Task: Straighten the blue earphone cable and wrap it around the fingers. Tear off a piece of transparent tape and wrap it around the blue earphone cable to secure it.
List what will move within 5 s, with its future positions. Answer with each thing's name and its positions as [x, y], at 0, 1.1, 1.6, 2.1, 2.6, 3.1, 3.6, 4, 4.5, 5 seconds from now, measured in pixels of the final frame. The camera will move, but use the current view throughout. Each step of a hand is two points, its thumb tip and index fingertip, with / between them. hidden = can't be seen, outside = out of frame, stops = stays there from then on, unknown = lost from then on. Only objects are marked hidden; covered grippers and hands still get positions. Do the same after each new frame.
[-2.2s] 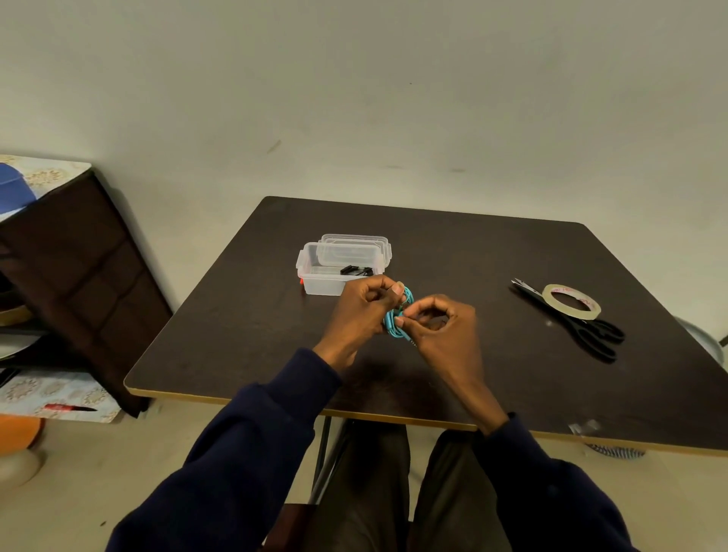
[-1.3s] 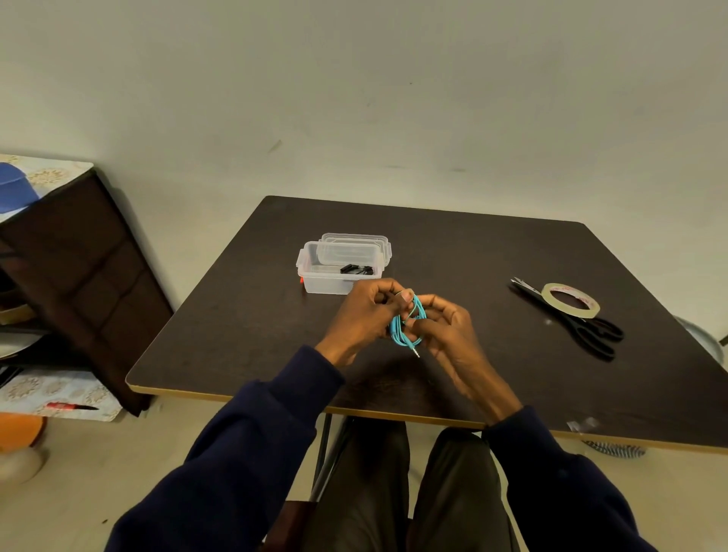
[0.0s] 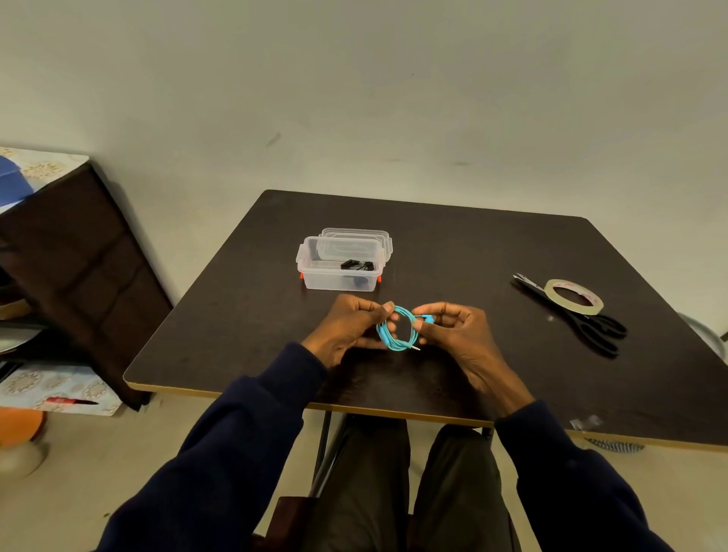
roll of transparent tape: [573, 297] [573, 297] [573, 297] [573, 297] [573, 297] [573, 297] [573, 297] [573, 297] [572, 294] [539, 281]
left hand: [391, 305]/[397, 317] [390, 316]/[387, 313] [397, 327]/[395, 312] [400, 322]/[400, 315] [401, 320]/[403, 308] [408, 327]/[391, 310] [365, 296]/[367, 294] [388, 267]/[395, 271] [411, 271]/[419, 273] [411, 275]/[415, 268]
right hand: [414, 323]/[415, 312] [421, 322]/[418, 316] [403, 333]/[402, 315] [408, 329]/[408, 317] [413, 320]/[410, 308] [425, 333]/[408, 319] [453, 312]/[444, 298] [505, 302]/[497, 289] [556, 304]/[565, 293] [533, 291]/[536, 280]

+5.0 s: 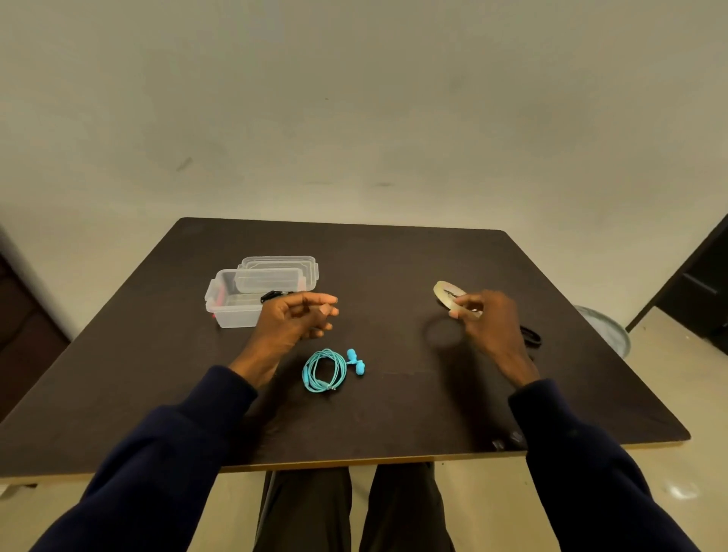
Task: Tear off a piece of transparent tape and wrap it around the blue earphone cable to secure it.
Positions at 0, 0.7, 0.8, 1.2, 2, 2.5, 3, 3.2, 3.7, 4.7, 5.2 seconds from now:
roll of transparent tape: [457, 300] [332, 327] [330, 327] [323, 326] [331, 333] [333, 335] [330, 334] [329, 333] [336, 335] stops
left hand: [327, 308]/[332, 299] [317, 314]/[321, 300] [320, 316]/[325, 304] [324, 318]/[327, 310] [313, 315]/[316, 302] [312, 315]/[316, 302] [313, 316]/[313, 301] [329, 323]/[330, 305] [327, 325]/[332, 317] [320, 324]/[326, 315] [330, 330]/[328, 312]
right hand: [453, 311]/[455, 299] [356, 343]/[344, 325] [339, 339]/[333, 328] [337, 324]/[332, 326] [347, 327]/[334, 320] [353, 336]/[332, 318] [352, 340]/[337, 325] [336, 332]/[331, 333] [353, 330]/[345, 338] [350, 338]/[328, 339] [345, 324]/[342, 340]

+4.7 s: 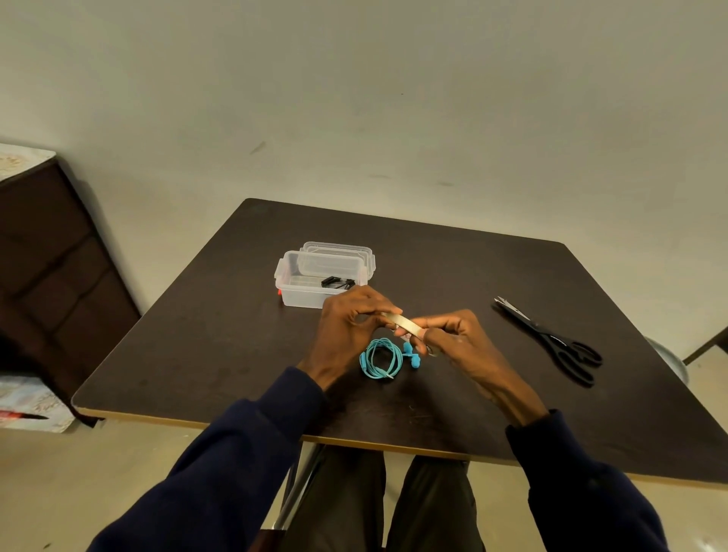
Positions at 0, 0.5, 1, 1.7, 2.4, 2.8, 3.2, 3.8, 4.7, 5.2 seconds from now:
roll of transparent tape: [404, 328] [407, 326] [402, 327] [403, 322] [398, 312] [403, 311] [395, 310] [400, 308] [406, 320] [406, 321]
left hand: [388, 313]/[395, 304] [398, 319]/[397, 302] [399, 320]/[401, 313] [385, 310]/[387, 300] [388, 303]/[394, 294] [380, 300]/[381, 287] [397, 307]/[400, 293] [399, 308]/[400, 289] [382, 308]/[384, 295] [388, 313]/[391, 294]
right hand: [417, 329]/[401, 328] [416, 316]/[411, 331] [409, 321]/[404, 337] [424, 320]/[406, 317] [415, 310]/[403, 318] [425, 315]/[407, 302] [408, 317]/[399, 306] [417, 310]/[407, 303] [428, 321]/[411, 312] [421, 320]/[406, 316]

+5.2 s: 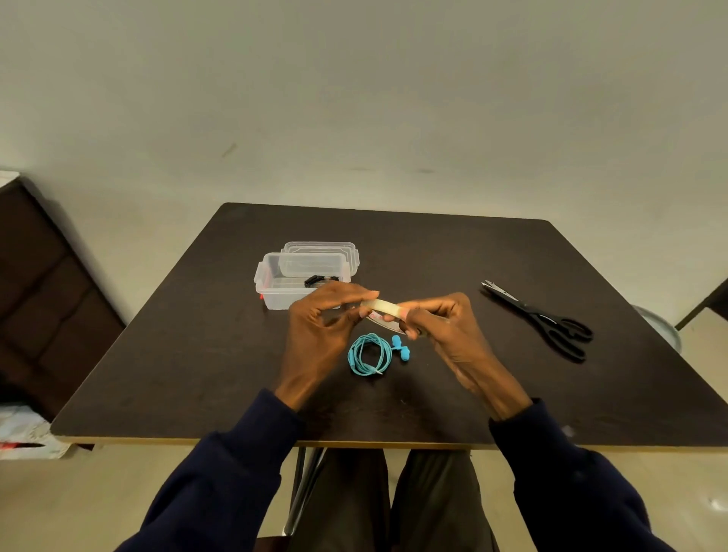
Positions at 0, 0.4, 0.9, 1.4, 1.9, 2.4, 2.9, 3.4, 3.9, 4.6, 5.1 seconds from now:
roll of transparent tape: [388, 314] [383, 314] [368, 316] [370, 315] [371, 313] [374, 307] [369, 312] stops
left hand: [369, 308]/[371, 288] [372, 308]/[375, 289] [372, 311]/[377, 301] [365, 313]/[363, 299] [352, 312]/[356, 297] [354, 308]/[363, 296] [367, 306]/[372, 295] [354, 305]/[356, 290] [365, 310]/[369, 298] [350, 308]/[353, 294] [371, 321]/[371, 296]
right hand: [403, 312]/[387, 310] [404, 314]/[383, 306] [374, 309]/[370, 313] [390, 314]/[376, 311] [392, 312]/[377, 305] [399, 304]/[384, 296] [380, 311]/[373, 307] [391, 310]/[375, 303] [377, 315]/[368, 307] [391, 314]/[375, 304] [382, 317]/[374, 309]

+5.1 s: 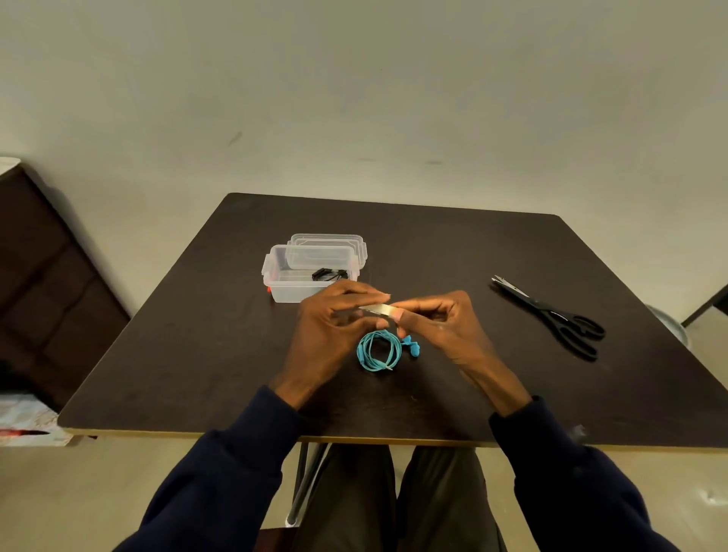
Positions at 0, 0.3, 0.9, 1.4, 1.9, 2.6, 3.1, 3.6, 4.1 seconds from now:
roll of transparent tape: [381, 311] [380, 312] [377, 310] [368, 311] stops
left hand: [383, 317]/[383, 292] [381, 310]/[382, 298] [363, 307]/[364, 293] [372, 308]/[374, 296] [360, 306]/[357, 286] [364, 307]/[365, 298] [357, 307]/[355, 288] [361, 309]/[359, 293] [354, 305]/[349, 287]
right hand: [394, 314]/[386, 305] [394, 313]/[386, 309] [401, 311]/[383, 302] [383, 315]/[376, 306] [394, 312]/[374, 301] [376, 313]/[368, 304] [384, 314]/[367, 302] [384, 314]/[370, 309] [389, 319]/[369, 300]

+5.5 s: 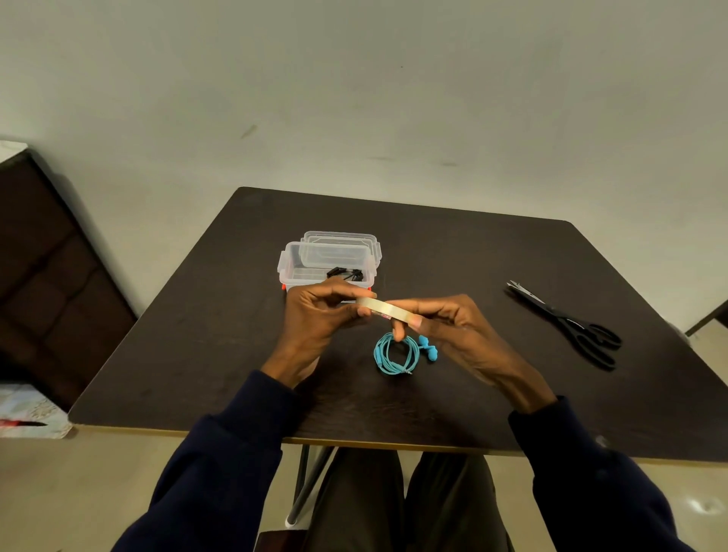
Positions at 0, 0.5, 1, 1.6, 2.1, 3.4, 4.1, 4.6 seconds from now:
left hand: [368, 307]/[367, 290] [384, 307]/[386, 292] [375, 306]/[373, 284] [370, 305]/[368, 286] [368, 305]/[364, 284] [375, 307]/[371, 287] [384, 307]/[384, 292] [367, 300]/[363, 281]
right hand: [409, 315]/[386, 299] [397, 315]/[390, 304] [406, 314]/[388, 299] [409, 314]/[386, 299] [403, 311]/[385, 292] [392, 310]/[387, 308] [395, 311]/[389, 304] [406, 309]/[391, 301]

